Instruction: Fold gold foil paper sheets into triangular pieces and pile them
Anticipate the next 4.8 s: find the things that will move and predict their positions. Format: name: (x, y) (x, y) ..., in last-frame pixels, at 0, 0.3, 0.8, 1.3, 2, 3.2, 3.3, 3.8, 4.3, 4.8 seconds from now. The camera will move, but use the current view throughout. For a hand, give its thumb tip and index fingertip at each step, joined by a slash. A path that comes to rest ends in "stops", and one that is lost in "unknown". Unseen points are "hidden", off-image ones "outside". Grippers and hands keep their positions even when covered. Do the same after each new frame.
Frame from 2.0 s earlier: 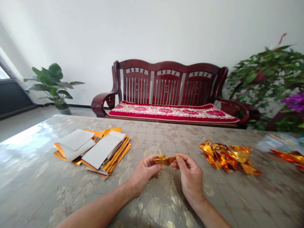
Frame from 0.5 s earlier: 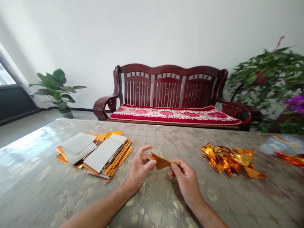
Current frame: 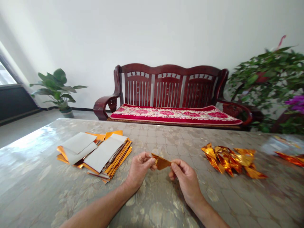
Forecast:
left hand: (157, 158)/(153, 160) (156, 160)/(151, 161) (159, 161)/(156, 150) (157, 158)/(153, 167) (158, 160)/(154, 158) (156, 165)/(158, 167) (154, 164)/(156, 165) (157, 161)/(155, 163) stops

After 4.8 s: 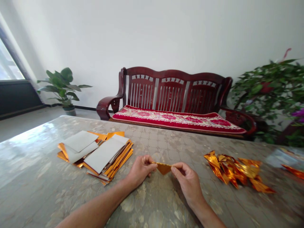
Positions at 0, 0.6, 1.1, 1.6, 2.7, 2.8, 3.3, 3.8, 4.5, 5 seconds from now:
folded gold foil paper: (164, 168) (159, 170) (162, 167) (168, 170) (165, 172) (165, 173) (165, 173) (165, 175) (166, 181) (167, 183)
left hand: (159, 165)/(154, 168) (158, 160)/(152, 164) (159, 171)/(164, 160) (162, 175)/(169, 164) (164, 170)/(161, 174) (165, 172)/(162, 169) (163, 171)/(162, 170) (164, 170)/(163, 169) (164, 171)/(167, 173) (163, 172)/(163, 170)
right hand: (172, 166)/(172, 169) (167, 175)/(169, 177) (166, 171)/(169, 174) (168, 170)/(167, 173) (172, 169)/(171, 167) (171, 171)/(170, 168) (170, 173)/(166, 164) (169, 173)/(166, 167) (170, 173)/(167, 171) (170, 172)/(169, 176)

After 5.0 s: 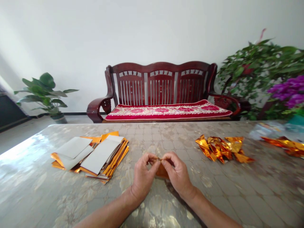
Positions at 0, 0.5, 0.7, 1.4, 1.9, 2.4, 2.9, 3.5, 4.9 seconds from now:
folded gold foil paper: (162, 170) (162, 171) (163, 171) (164, 173) (157, 160) (157, 160) (157, 162) (155, 160) (159, 163)
left hand: (157, 161)/(157, 159) (157, 158)/(159, 165) (156, 154)/(158, 162) (163, 164)/(159, 166) (150, 152)/(148, 156) (150, 152)/(148, 156) (152, 154)/(148, 160) (148, 153)/(146, 159) (154, 158)/(152, 156)
right hand: (164, 160)/(163, 163) (163, 159)/(163, 163) (163, 159)/(162, 162) (163, 160)/(161, 164) (175, 149)/(169, 149) (164, 159)/(162, 152) (164, 160)/(162, 155) (167, 165)/(161, 158) (167, 162)/(166, 163)

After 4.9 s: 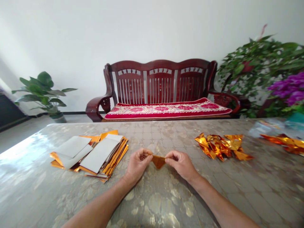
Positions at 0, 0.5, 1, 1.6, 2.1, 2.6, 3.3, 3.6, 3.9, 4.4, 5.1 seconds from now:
left hand: (153, 156)/(152, 155) (151, 158)/(154, 158) (150, 160)/(155, 163) (156, 164)/(159, 166) (152, 162)/(154, 165) (155, 164)/(157, 167) (152, 164)/(159, 165) (153, 163)/(159, 165) (154, 164)/(158, 166) (154, 165)/(158, 168) (155, 169)/(159, 173)
right hand: (166, 160)/(165, 161) (166, 159)/(163, 160) (170, 160)/(163, 162) (171, 160)/(165, 165) (168, 163)/(163, 165) (170, 161)/(163, 164) (166, 164)/(159, 164) (167, 163)/(160, 164) (166, 163)/(159, 164) (166, 164)/(158, 166) (166, 166)/(158, 169)

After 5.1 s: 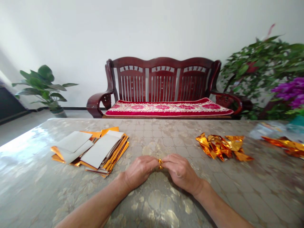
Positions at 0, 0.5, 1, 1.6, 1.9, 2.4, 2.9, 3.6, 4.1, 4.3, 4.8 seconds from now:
folded gold foil paper: (161, 164) (158, 159) (158, 159) (158, 160) (158, 160) (159, 156) (159, 159) (159, 161) stops
left hand: (156, 167)/(159, 170) (155, 160)/(157, 158) (156, 161)/(158, 159) (157, 164)/(160, 161) (158, 163)/(161, 162) (155, 157)/(156, 160) (154, 161)/(155, 165) (155, 162)/(155, 166) (153, 167)/(156, 170) stops
right hand: (167, 164)/(159, 167) (164, 162)/(158, 163) (163, 161)/(159, 163) (165, 163)/(163, 169) (165, 163)/(163, 169) (165, 157)/(160, 154) (166, 159)/(159, 158) (166, 160)/(158, 159) (165, 163)/(158, 164) (165, 163)/(157, 163) (165, 162)/(156, 160)

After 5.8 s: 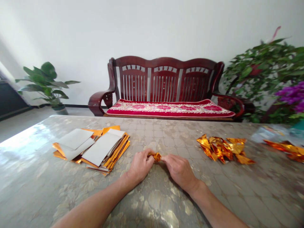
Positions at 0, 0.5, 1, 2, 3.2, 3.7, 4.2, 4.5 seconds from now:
left hand: (151, 157)/(156, 157) (152, 154)/(152, 162) (152, 155)/(157, 154) (152, 154)/(156, 157) (155, 159)/(155, 163) (156, 160)/(157, 166) (156, 156)/(157, 161) (155, 156)/(157, 160)
right hand: (166, 160)/(161, 161) (167, 159)/(162, 160) (167, 160)/(162, 161) (165, 161)/(159, 161) (164, 164)/(157, 164) (166, 164)/(158, 167) (165, 159)/(162, 153) (164, 159)/(163, 161)

